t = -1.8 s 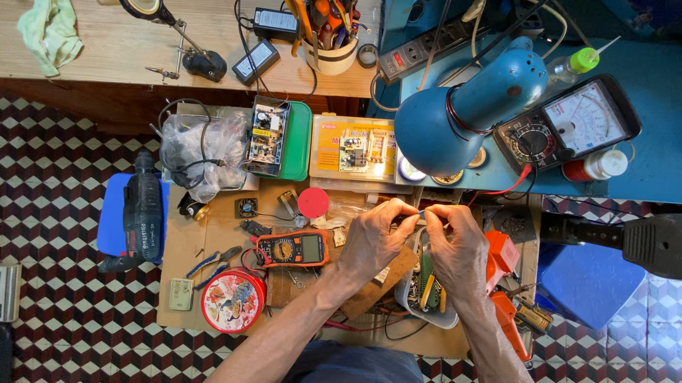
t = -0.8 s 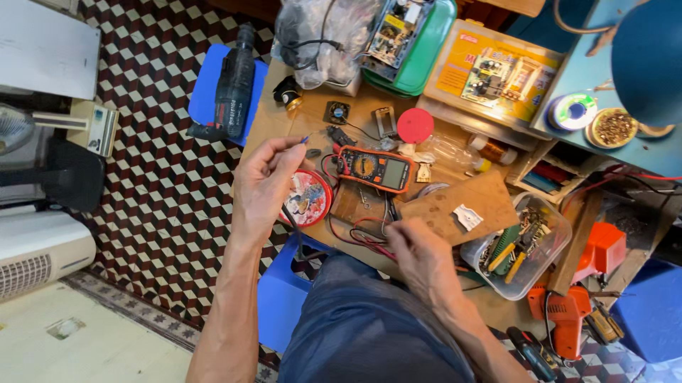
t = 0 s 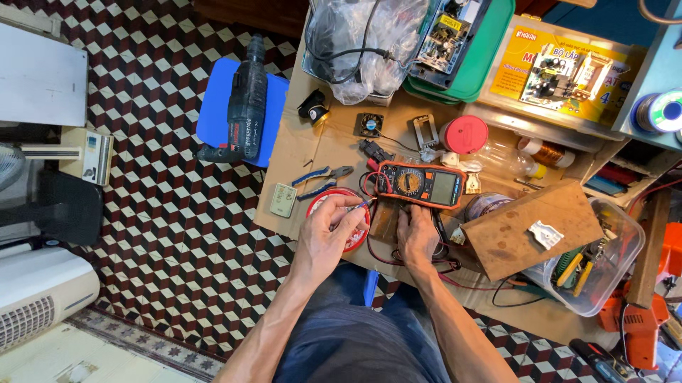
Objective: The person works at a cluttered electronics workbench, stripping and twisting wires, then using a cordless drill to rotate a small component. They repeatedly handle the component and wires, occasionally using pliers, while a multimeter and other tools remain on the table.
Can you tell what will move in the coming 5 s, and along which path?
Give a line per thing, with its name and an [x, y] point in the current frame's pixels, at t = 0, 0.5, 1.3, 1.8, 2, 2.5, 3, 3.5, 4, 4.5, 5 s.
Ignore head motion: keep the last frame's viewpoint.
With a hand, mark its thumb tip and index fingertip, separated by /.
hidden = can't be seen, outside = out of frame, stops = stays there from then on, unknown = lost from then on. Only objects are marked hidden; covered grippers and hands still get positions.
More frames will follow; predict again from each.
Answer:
black cable with stripped wire ends: [352, 211] [331, 244] [542, 209] [624, 186] [630, 180] [641, 182] [634, 195] [628, 203] stops
left hand: [358, 212]/[359, 206] [358, 180]/[358, 174] [555, 207]/[549, 202] [638, 182]/[630, 181] [643, 177]/[633, 177] [641, 186]/[638, 177] [652, 187]/[640, 195] [659, 195]/[642, 208] [658, 200]/[638, 209] [655, 204]/[635, 211] [651, 199]/[636, 206]
right hand: [401, 213]/[408, 207] [416, 224]/[418, 224] [611, 222]/[634, 196] [673, 186]/[671, 175] [672, 180]/[667, 174] [681, 178]/[678, 172] outside/[656, 183] [663, 208]/[643, 197] [657, 207]/[640, 198] [648, 208]/[630, 200] outside/[657, 192]

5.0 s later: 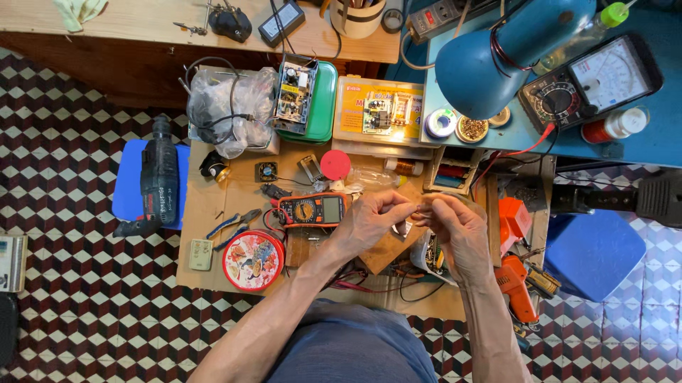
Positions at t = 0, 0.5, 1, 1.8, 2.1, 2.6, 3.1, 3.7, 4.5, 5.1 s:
black cable with stripped wire ends: [408, 213] [350, 265] [353, 260] [354, 258] [354, 258] [352, 280] [350, 279] [353, 282] [345, 278] [333, 276]
left hand: [410, 206]/[414, 211] [398, 202]/[403, 208] [397, 202]/[402, 207] [398, 199]/[400, 207] [398, 200]/[401, 208] [405, 201]/[411, 206] [397, 196]/[401, 208] [399, 201]/[403, 204] [366, 214]/[370, 216] [354, 221]/[357, 218]
right hand: [442, 204]/[429, 197] [419, 213]/[424, 206] [419, 208]/[422, 201] [419, 209]/[421, 200] [419, 208]/[421, 200] [419, 201]/[422, 202] [426, 205]/[418, 200] [425, 208]/[420, 201] [387, 213]/[378, 210] [435, 231]/[422, 224]

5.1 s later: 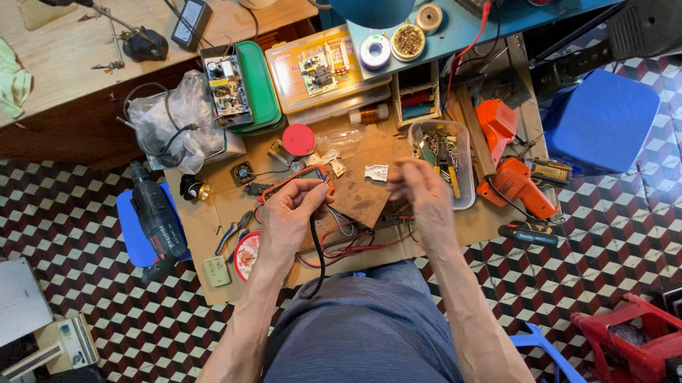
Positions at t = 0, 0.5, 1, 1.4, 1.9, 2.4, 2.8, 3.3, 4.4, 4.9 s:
black cable with stripped wire ends: [319, 249] [324, 242] [333, 228] [330, 227] [306, 240] [206, 308] [214, 308] [233, 280] [297, 239] [337, 194]
orange-handled pliers: hidden hidden [416, 229] [415, 194] [423, 187] [405, 185] [405, 185] [405, 185] hidden hidden
left hand: [320, 189]/[325, 185] [333, 183]/[337, 184] [344, 171]/[349, 172] [352, 164]/[354, 168] [320, 167]/[327, 175] [195, 255]/[207, 252] [212, 249]/[222, 243] [232, 215]/[243, 212] [330, 150]/[339, 149] [368, 104]/[375, 106]
right hand: [410, 171]/[397, 168] [406, 226]/[400, 210] [419, 231]/[416, 215] [416, 198]/[407, 194] [430, 188]/[433, 188] [323, 260]/[326, 253] [301, 231]/[301, 223] [318, 228]/[309, 221] [370, 120]/[375, 106] [394, 86]/[393, 78]

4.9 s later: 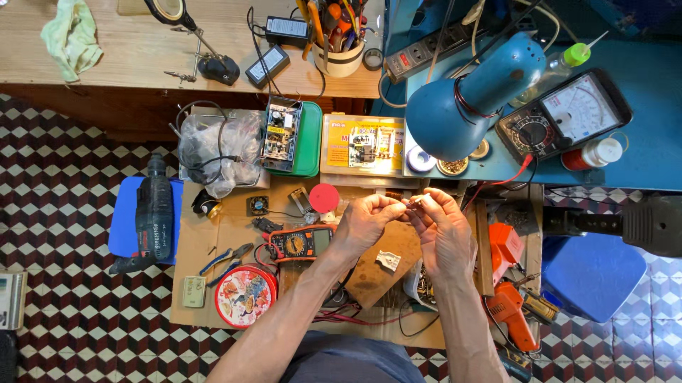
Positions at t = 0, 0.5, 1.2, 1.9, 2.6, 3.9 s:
left hand: [401, 205]/[405, 206] [403, 204]/[405, 207] [404, 207]/[407, 210] [408, 207]/[409, 211] [404, 204]/[408, 204] [396, 213]/[394, 222]
right hand: [429, 200]/[429, 191] [430, 198]/[428, 191] [428, 201]/[427, 194] [429, 204]/[428, 197] [424, 203]/[421, 195] [407, 219]/[402, 224]

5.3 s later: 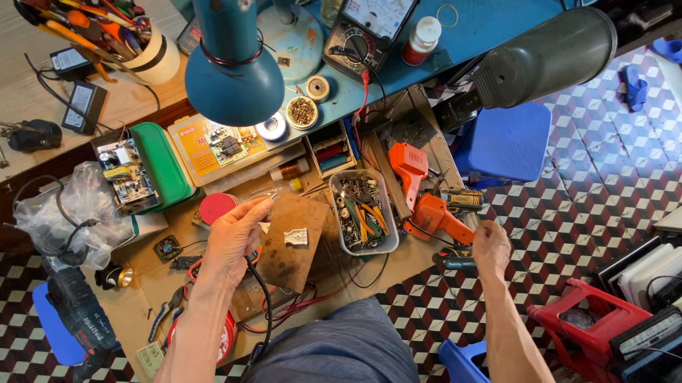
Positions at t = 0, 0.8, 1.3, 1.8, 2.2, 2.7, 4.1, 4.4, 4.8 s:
black cable with stripped wire ends: [263, 287] [269, 283] [272, 293] [275, 298] [295, 305] [298, 306] [290, 284] [294, 272] [292, 251]
orange soldering gun: [437, 218] [456, 212] [374, 219] [363, 207] stops
yellow and black cordless drill: [464, 207] [464, 207] [464, 207] [464, 207] [464, 207] [464, 207] [537, 260] [533, 286] [397, 277]
left hand: [264, 205]/[270, 202] [268, 201]/[270, 198] [286, 207]/[291, 207] [266, 214]/[271, 213] [270, 227]/[273, 225] [272, 228]/[275, 229] [264, 208]/[272, 206] [270, 193]/[280, 189] [253, 174]/[267, 172]
right hand: [479, 225]/[482, 220] [470, 240]/[487, 228] [388, 239]/[398, 220] [468, 254]/[462, 257] [468, 211]/[471, 216] [478, 191]/[474, 191] [505, 279]/[534, 276] [504, 287]/[497, 257] [391, 255]/[388, 228]

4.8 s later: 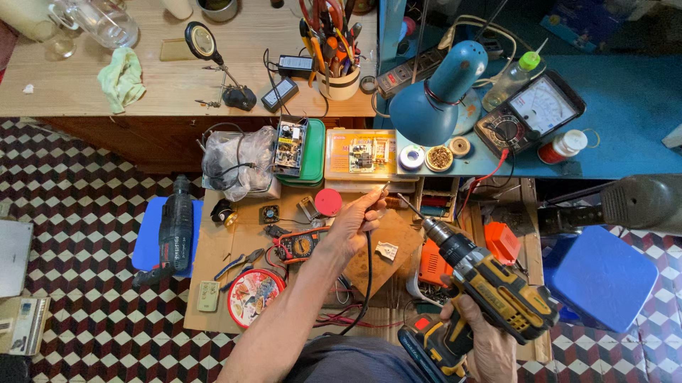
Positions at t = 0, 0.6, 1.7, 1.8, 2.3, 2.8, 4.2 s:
yellow and black cordless drill: [485, 292] [464, 263] [461, 257] [462, 257] [460, 268] [456, 270] [471, 273]
right hand: [464, 295]/[465, 277] [438, 275]/[439, 267] [452, 266]/[448, 256] [449, 266]/[447, 256] [434, 279]/[433, 270] [429, 279]/[428, 273] [443, 281]/[446, 270]

